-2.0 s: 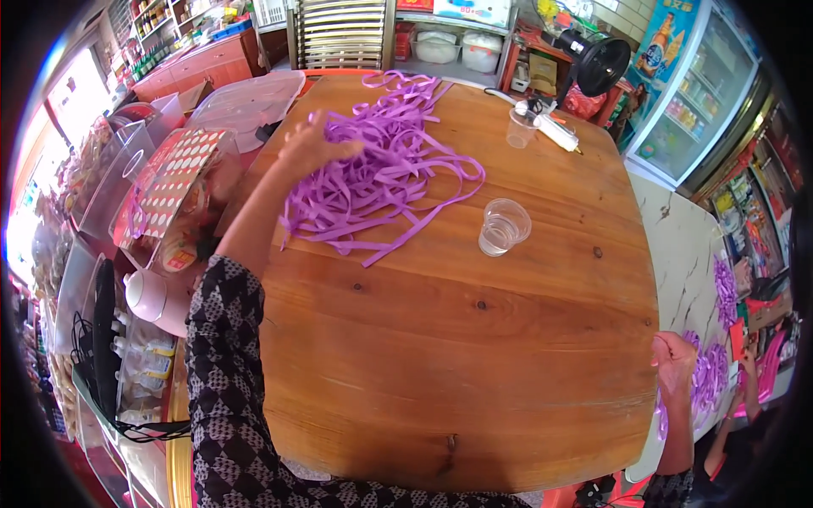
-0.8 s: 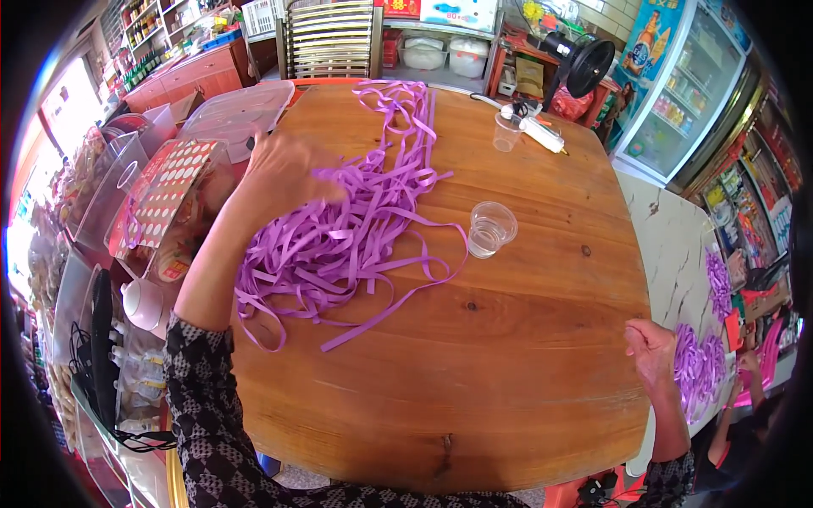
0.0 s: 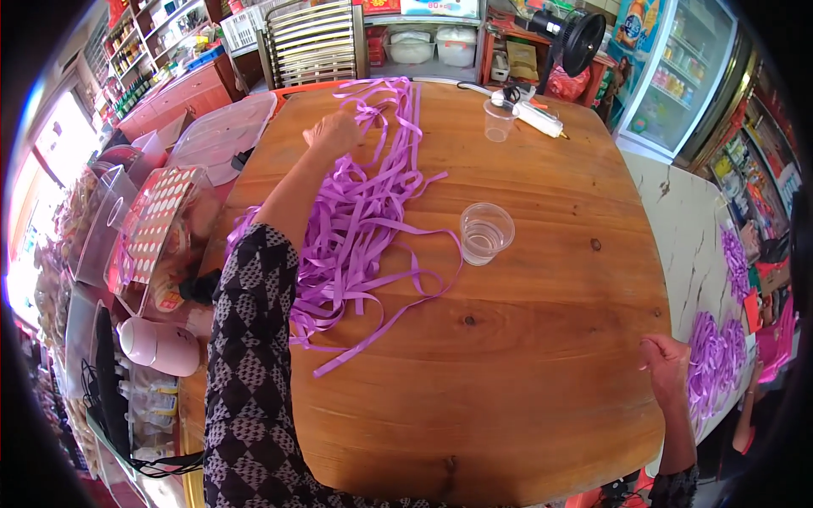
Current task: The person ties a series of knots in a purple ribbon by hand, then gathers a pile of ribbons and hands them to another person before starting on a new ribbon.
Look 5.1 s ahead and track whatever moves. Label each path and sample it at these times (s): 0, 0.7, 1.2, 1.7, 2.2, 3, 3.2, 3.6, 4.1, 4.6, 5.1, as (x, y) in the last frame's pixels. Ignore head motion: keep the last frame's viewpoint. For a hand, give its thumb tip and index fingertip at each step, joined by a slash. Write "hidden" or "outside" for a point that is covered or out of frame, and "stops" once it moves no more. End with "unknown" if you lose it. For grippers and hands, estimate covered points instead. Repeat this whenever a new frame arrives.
large tangled pile of purple ribbons: (340, 231) (340, 231) (340, 231) (340, 231) (340, 231) (340, 231) (340, 231) (340, 231) (331, 201) (350, 180) (330, 183)
single purple ribbon: (360, 117) (355, 66) outside (394, 12) (552, 230) (557, 409) (559, 418) (555, 384) (569, 393) (566, 404) (612, 421)
left hand: (363, 137)/(357, 136) (346, 56)/(346, 60) outside outside (331, 8)/outside (375, 406)/(378, 390) (348, 399)/(350, 384) (298, 329)/(296, 295) (320, 250)/(318, 223) (281, 214)/(276, 199) (653, 431)/(681, 384)
right hand: (648, 343)/(643, 343) (658, 342)/(653, 342) (666, 352)/(661, 348) (661, 342)/(668, 302) (704, 367)/(686, 364) (721, 385)/(716, 390) (718, 383)/(713, 389) (710, 393)/(706, 399) (714, 407)/(710, 418) (731, 406)/(740, 391) (757, 410)/(752, 407)

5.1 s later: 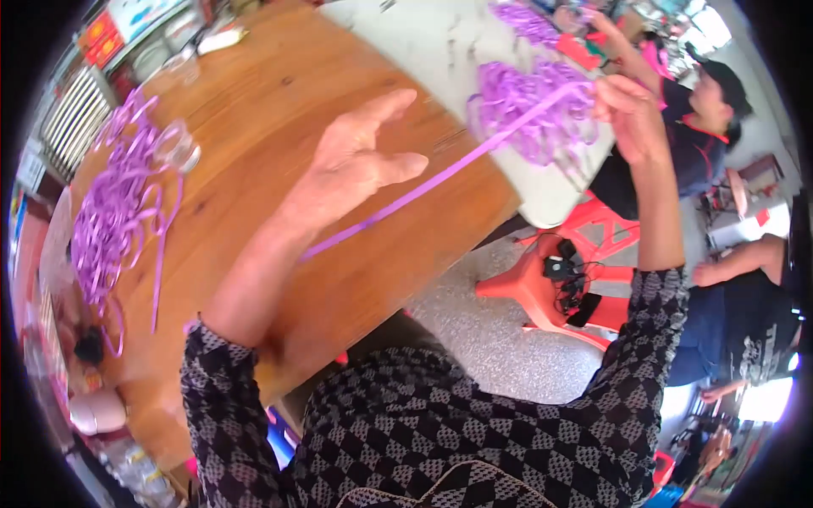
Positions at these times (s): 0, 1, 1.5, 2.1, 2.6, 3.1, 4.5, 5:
single purple ribbon: (413, 194) (233, 227) (275, 241) (384, 250) (385, 219) (360, 220) (355, 243) (361, 255)
left hand: (415, 159)/(409, 101) (150, 289)/(150, 294) (489, 199)/(487, 160) (408, 173)/(422, 160) (400, 227)/(404, 221) (380, 215)/(372, 205) (346, 234)/(355, 233) (348, 264)/(340, 254)
right hand: (601, 80)/(592, 84) (492, 90)/(501, 103) (510, 97)/(512, 107) (450, 213)/(453, 210) (400, 201)/(399, 192) (386, 200)/(380, 201) (373, 241)/(383, 230) (382, 249)/(389, 240)

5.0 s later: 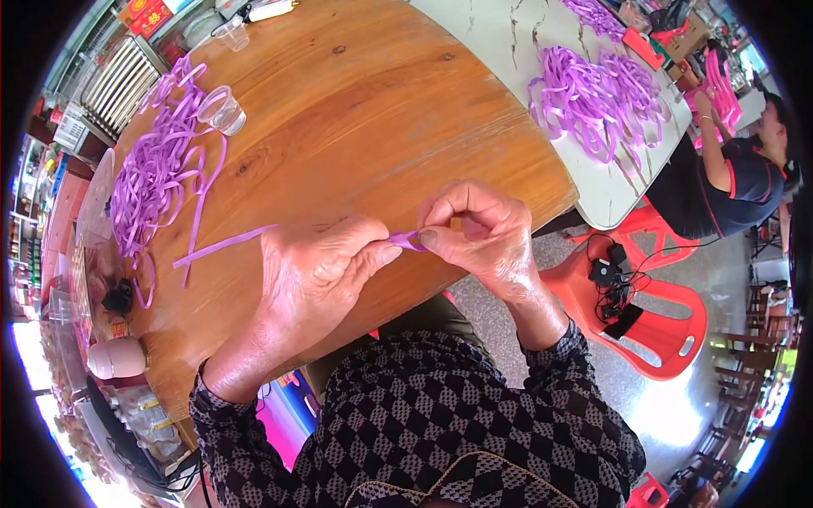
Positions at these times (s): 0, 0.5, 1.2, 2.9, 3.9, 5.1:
single purple ribbon: (401, 240) (409, 244) (425, 243) (426, 253) (425, 247) (396, 321)
left hand: (385, 249)/(378, 238) (405, 244)/(405, 245) (421, 257)/(421, 253) (423, 258)/(421, 254) (417, 247)/(422, 250) (411, 273)/(410, 272)
right hand: (426, 236)/(434, 227) (436, 238)/(444, 230) (441, 242)/(451, 232) (430, 264)/(433, 244) (424, 267)/(421, 236) (428, 271)/(429, 264)

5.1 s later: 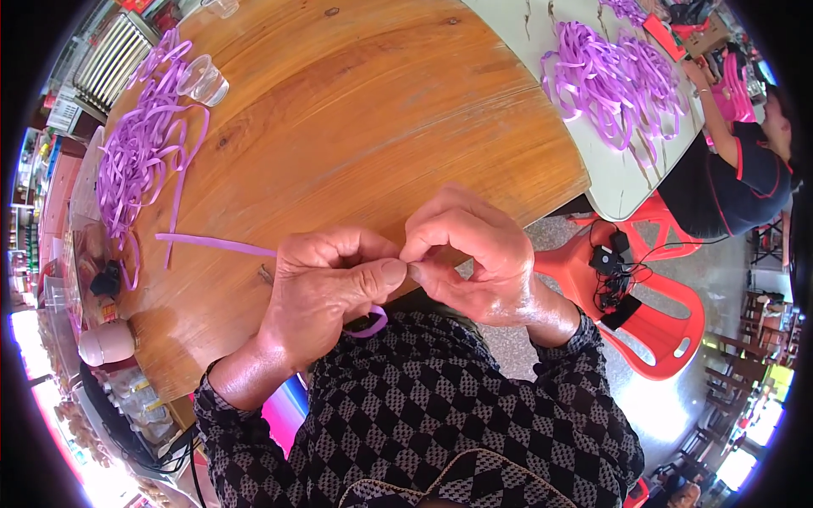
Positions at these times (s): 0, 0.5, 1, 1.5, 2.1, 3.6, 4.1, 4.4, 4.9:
single purple ribbon: (379, 317) (403, 257) (406, 258) (407, 266) (403, 260) (264, 302) (269, 239) (277, 298) (298, 193)
left hand: (397, 264)/(397, 262) (392, 259)/(393, 256) (393, 259)/(389, 257) (403, 272)/(403, 268) (396, 264)/(394, 267) (400, 332)/(399, 331) (111, 267)/(122, 257) (273, 261)/(217, 193) (247, 214)/(274, 213)
right hand: (417, 262)/(418, 256) (415, 272)/(411, 239) (424, 256)/(419, 239) (437, 243)/(434, 247) (421, 255)/(418, 246) (431, 307)/(386, 212) (432, 174)/(431, 175) (378, 239)/(377, 233) (431, 192)/(426, 186)

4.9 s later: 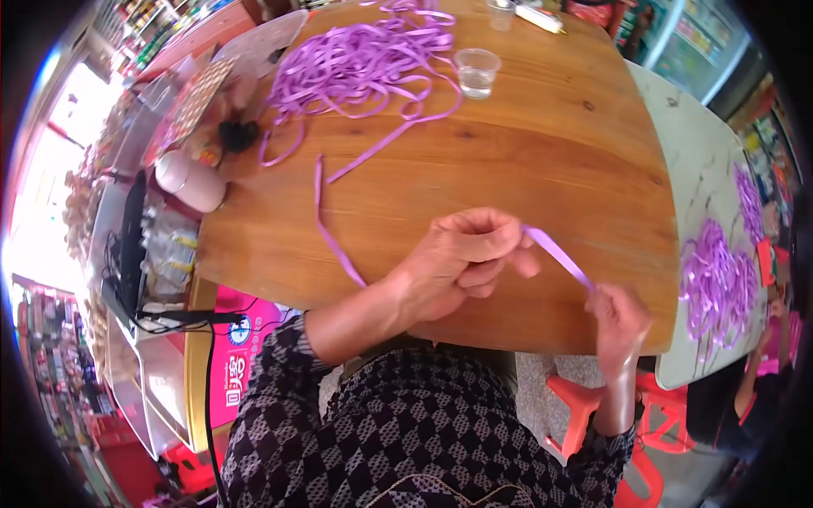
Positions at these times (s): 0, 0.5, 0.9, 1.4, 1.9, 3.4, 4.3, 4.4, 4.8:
single purple ribbon: (531, 234) (522, 302) (523, 286) (524, 287) (528, 309) (543, 286) (556, 298) (555, 300) (551, 314)
left hand: (512, 223)/(528, 239) (541, 325)/(545, 320) (538, 294)/(539, 274) (525, 320)/(540, 265) (515, 295)/(530, 283) (541, 292)/(537, 289) (536, 301)/(540, 280) (536, 308)/(541, 284) (517, 307)/(520, 292)
right hand: (597, 294)/(596, 289) (567, 292)/(566, 283) (537, 295)/(536, 287) (545, 296)/(546, 288) (542, 307)/(535, 306) (548, 314)/(559, 301) (572, 311)/(584, 303) (572, 312)/(585, 304) (572, 317)/(578, 312)

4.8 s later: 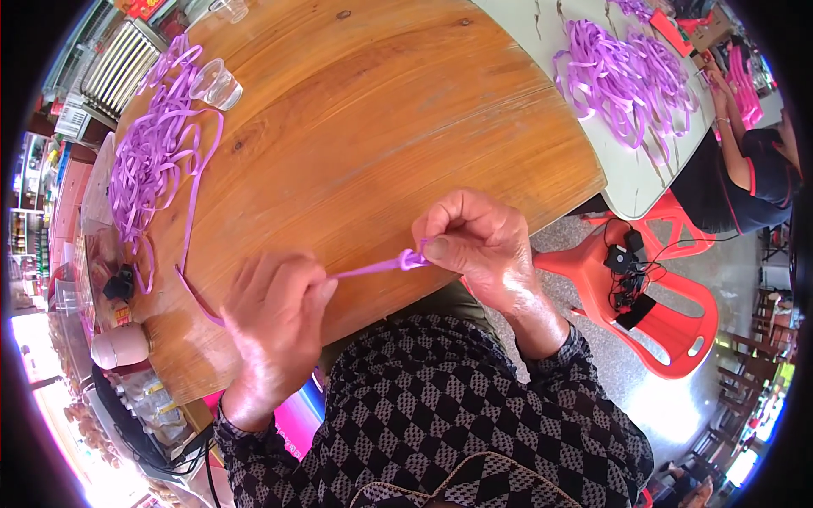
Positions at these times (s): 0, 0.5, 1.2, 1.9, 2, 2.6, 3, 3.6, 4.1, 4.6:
single purple ribbon: (387, 264) (403, 250) (406, 229) (421, 259) (423, 257) (410, 266) (414, 257) (412, 257) (418, 267) (418, 270)
left hand: (340, 285)/(326, 271) (398, 261)/(399, 249) (400, 242)/(399, 240) (408, 268)/(410, 258) (408, 270)/(410, 260) (387, 276)/(382, 268) (403, 259)/(403, 258) (400, 258)/(399, 258) (404, 261)/(400, 262) (400, 269)/(397, 270)
right hand: (421, 247)/(431, 234) (416, 242)/(425, 226) (421, 259)/(430, 224) (416, 291)/(404, 247) (417, 289)/(407, 249) (427, 274)/(429, 252) (426, 272)/(428, 247) (414, 273)/(416, 245) (408, 280)/(418, 253) (416, 281)/(422, 246)

